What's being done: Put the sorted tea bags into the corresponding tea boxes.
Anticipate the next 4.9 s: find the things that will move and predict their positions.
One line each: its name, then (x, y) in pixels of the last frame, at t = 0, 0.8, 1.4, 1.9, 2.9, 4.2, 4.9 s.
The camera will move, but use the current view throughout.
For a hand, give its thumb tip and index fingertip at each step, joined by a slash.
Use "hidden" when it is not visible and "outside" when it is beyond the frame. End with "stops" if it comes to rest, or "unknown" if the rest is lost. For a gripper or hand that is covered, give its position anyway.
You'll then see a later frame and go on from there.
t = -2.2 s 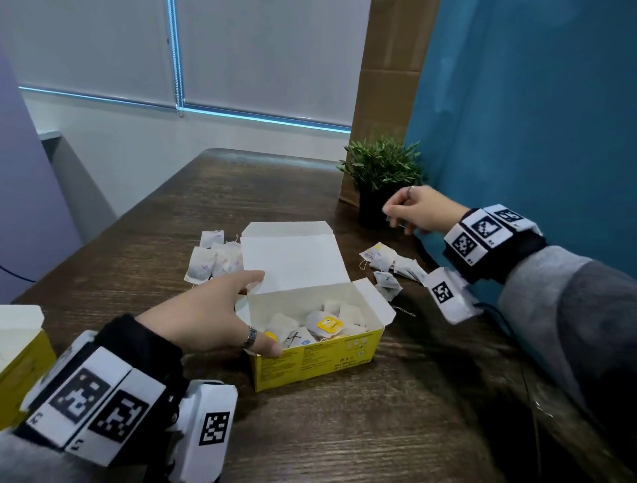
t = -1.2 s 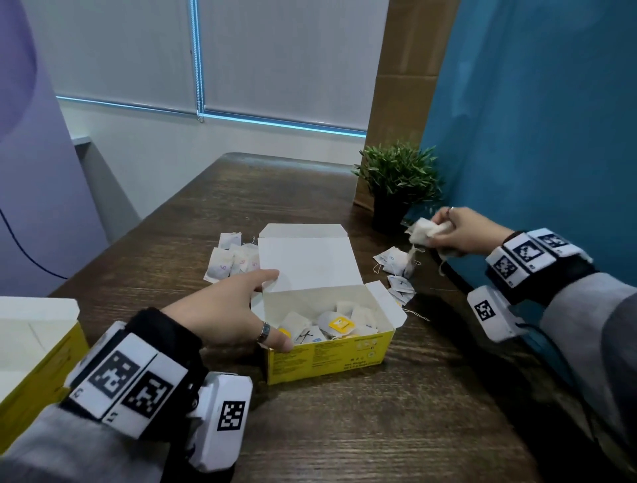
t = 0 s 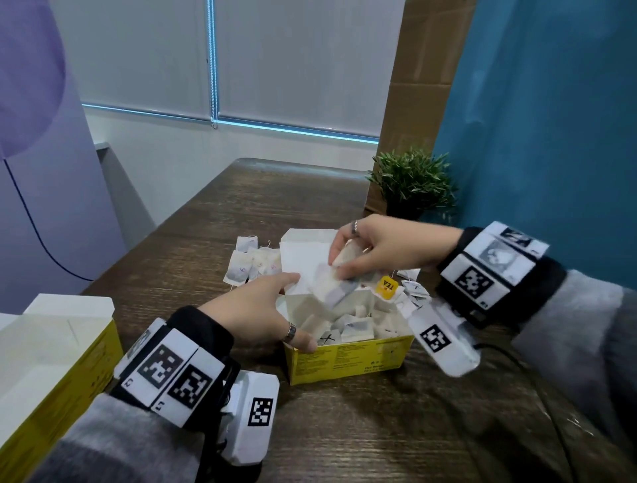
bunch of white tea bags: (335, 279) (350, 323) (350, 323) hidden hidden hidden hidden
white tea bags with yellow tag: hidden hidden (402, 268) (329, 314) (325, 326) (315, 329) (315, 329)
left hand: (317, 346)/(300, 269) (317, 348)/(300, 271) (317, 348)/(302, 273) (315, 349)/(299, 272) (317, 348)/(302, 273) (319, 349)/(302, 273) (310, 363)/(299, 275)
right hand: (334, 272)/(331, 262) (372, 276)/(380, 268) (391, 278)/(398, 261) (320, 302)/(315, 292) (336, 312)/(330, 307) (407, 301)/(413, 294) (407, 289)/(405, 281)

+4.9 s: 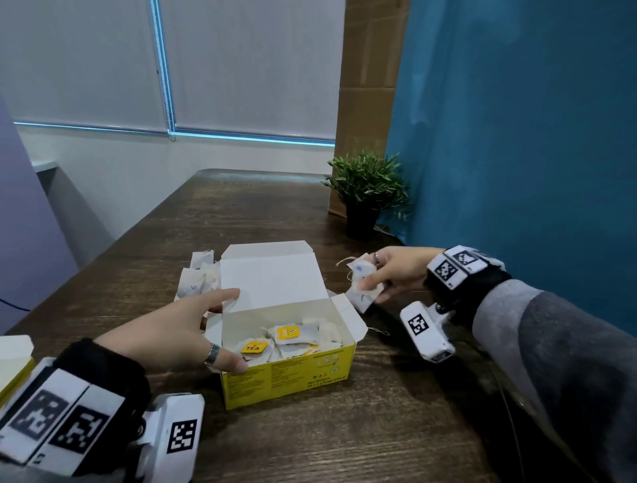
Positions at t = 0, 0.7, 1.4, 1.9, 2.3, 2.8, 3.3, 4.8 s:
bunch of white tea bags marked X: (363, 283) (343, 256) (313, 322) (311, 321) (311, 321) (311, 321) hidden hidden
bunch of white tea bags with blue dots: hidden hidden hidden (364, 268) (363, 267) (359, 259) (271, 325) (306, 330)
left hand: (246, 382)/(247, 288) (251, 382)/(249, 288) (252, 366)/(246, 285) (253, 365)/(247, 284) (254, 364)/(250, 283) (255, 366)/(251, 283) (258, 363)/(251, 284) (258, 362)/(252, 285)
right hand: (361, 291)/(359, 284) (338, 266)/(342, 248) (307, 299)/(312, 299) (369, 264)/(364, 253) (359, 273)/(367, 261) (359, 266)/(359, 253) (276, 333)/(265, 319) (323, 332)/(308, 308)

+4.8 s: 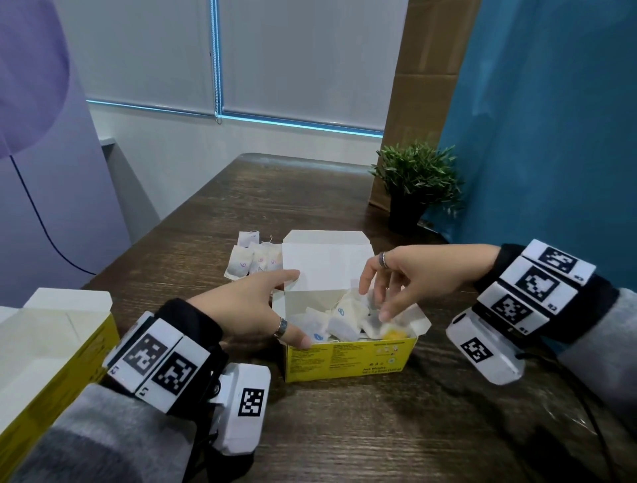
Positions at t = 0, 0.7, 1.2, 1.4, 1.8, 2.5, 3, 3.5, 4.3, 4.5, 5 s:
yellow Lipton box labeled Black Tea: (346, 338) (346, 338) (346, 338) (346, 338) (346, 338) (370, 340) (425, 294) (446, 305) (438, 304) (431, 312) (419, 337)
bunch of white tea bags with blue dots: (360, 317) (367, 316) (369, 315) (366, 315) (354, 319) (444, 334) stops
single white tea bag marked X: hidden hidden hidden hidden hidden hidden (369, 281) (369, 281) (415, 240) (433, 299) (416, 345)
left hand: (312, 342)/(304, 267) (313, 343)/(305, 267) (313, 342)/(303, 267) (313, 343)/(304, 267) (312, 342)/(304, 267) (339, 350)/(328, 267) (302, 240)/(306, 225) (354, 262)/(352, 249) (409, 247)/(401, 230) (437, 276)/(428, 270) (414, 294)/(406, 283)
right hand: (376, 321)/(359, 295) (373, 313)/(377, 310) (380, 303)/(389, 303) (372, 302)/(369, 286) (356, 329)/(355, 320) (403, 316)/(399, 295) (466, 289)/(460, 275) (481, 284)/(483, 278) (477, 283)/(478, 279) (475, 283)/(474, 279) (468, 306)/(456, 286)

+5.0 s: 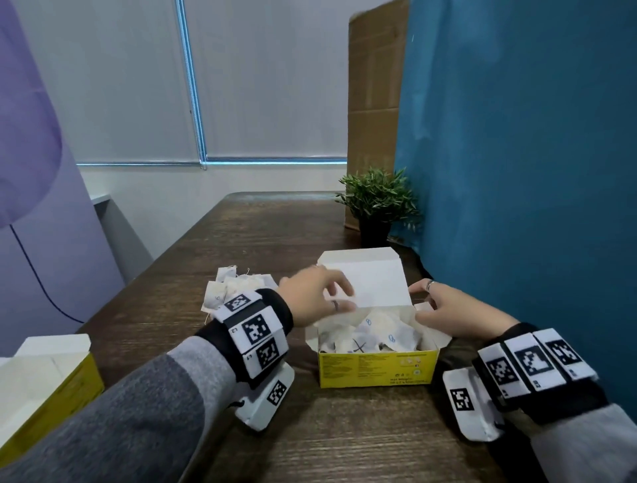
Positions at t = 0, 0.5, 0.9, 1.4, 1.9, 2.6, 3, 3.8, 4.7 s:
yellow Lipton box labeled Black Tea: (375, 346) (356, 350) (353, 353) (353, 352) (357, 351) (348, 348) (347, 347) (347, 347) (368, 281)
left hand: (357, 306)/(352, 296) (312, 316)/(305, 303) (297, 319)/(308, 307) (290, 305)/(307, 313) (315, 327)/(318, 283) (319, 359)/(328, 302) (318, 353)/(333, 305) (313, 365)/(329, 311) (343, 286)/(342, 245)
right hand: (413, 311)/(404, 295) (391, 316)/(387, 300) (387, 318)/(378, 294) (395, 308)/(401, 283) (386, 327)/(384, 290) (377, 360)/(365, 302) (377, 345)/(366, 303) (376, 368)/(364, 313) (387, 293)/(390, 249)

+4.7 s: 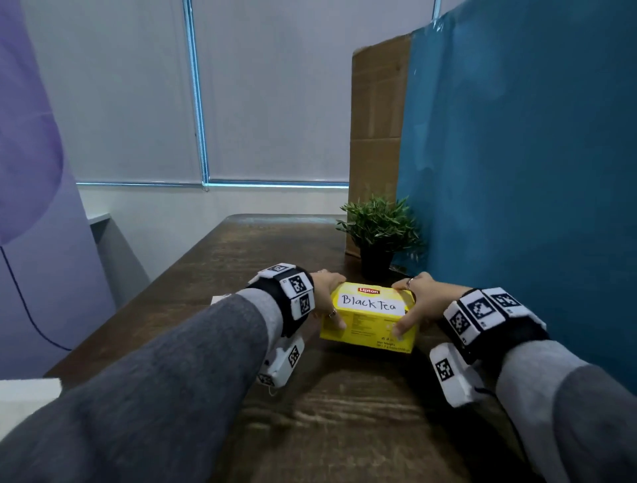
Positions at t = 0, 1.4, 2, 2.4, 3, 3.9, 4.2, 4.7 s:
yellow Lipton box labeled Black Tea: (370, 318) (379, 303) stops
second yellow tea box: (22, 400) (22, 400) (208, 344) (294, 322) (356, 353) (350, 363) stops
handful of white tea bags: hidden (240, 321) (240, 321) (240, 321) (240, 321) (245, 326) (249, 323) (230, 297)
left hand: (343, 323)/(343, 278) (51, 308)/(66, 260) (71, 279)/(58, 250) (240, 323)/(251, 299) (221, 343)/(229, 322) (246, 332)/(242, 323) (257, 337)/(240, 324) (240, 299)/(235, 291)
right hand: (391, 333)/(393, 282) (3, 408)/(70, 380) (251, 300)/(258, 302) (326, 295)/(331, 291) (387, 308)/(370, 308) (375, 316)/(372, 318) (376, 319)/(369, 325) (374, 322)/(364, 325)

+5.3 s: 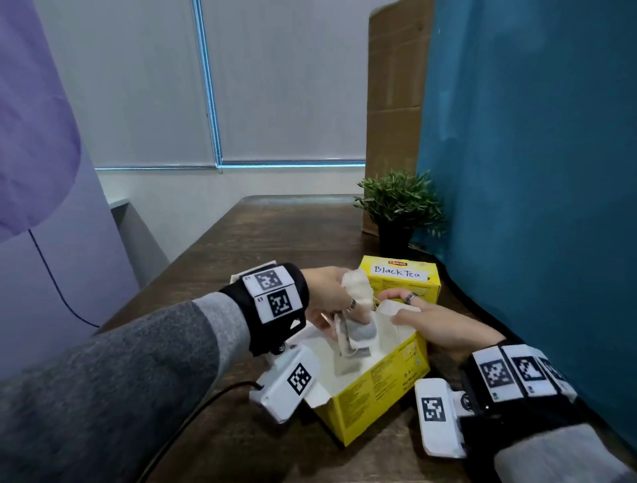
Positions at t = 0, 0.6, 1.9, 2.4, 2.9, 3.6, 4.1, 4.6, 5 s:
second yellow tea box: (366, 376) (358, 382) (349, 379) (349, 384) (346, 369) (364, 346) (362, 347) (362, 349) (365, 354)
handful of white tea bags: (355, 314) (369, 339) (342, 371) (346, 368) (341, 349) (341, 349) (341, 349) (341, 349) hidden
handful of white tea bags with yellow tag: (248, 330) (248, 330) (248, 330) (248, 330) (248, 330) (252, 313) (277, 343) (336, 281) (380, 332)
left hand: (364, 319)/(367, 305) (375, 319)/(370, 329) (347, 342)/(353, 331) (361, 341)/(376, 343) (258, 271)/(261, 271) (265, 311)/(256, 310) (285, 336)/(284, 314) (348, 285)/(355, 266) (379, 323)/(364, 321)
right hand: (391, 319)/(375, 303) (385, 323)/(370, 305) (380, 327)/(367, 311) (377, 330)/(366, 312) (387, 341)/(378, 324) (409, 326)/(396, 319) (403, 326)/(389, 318) stops

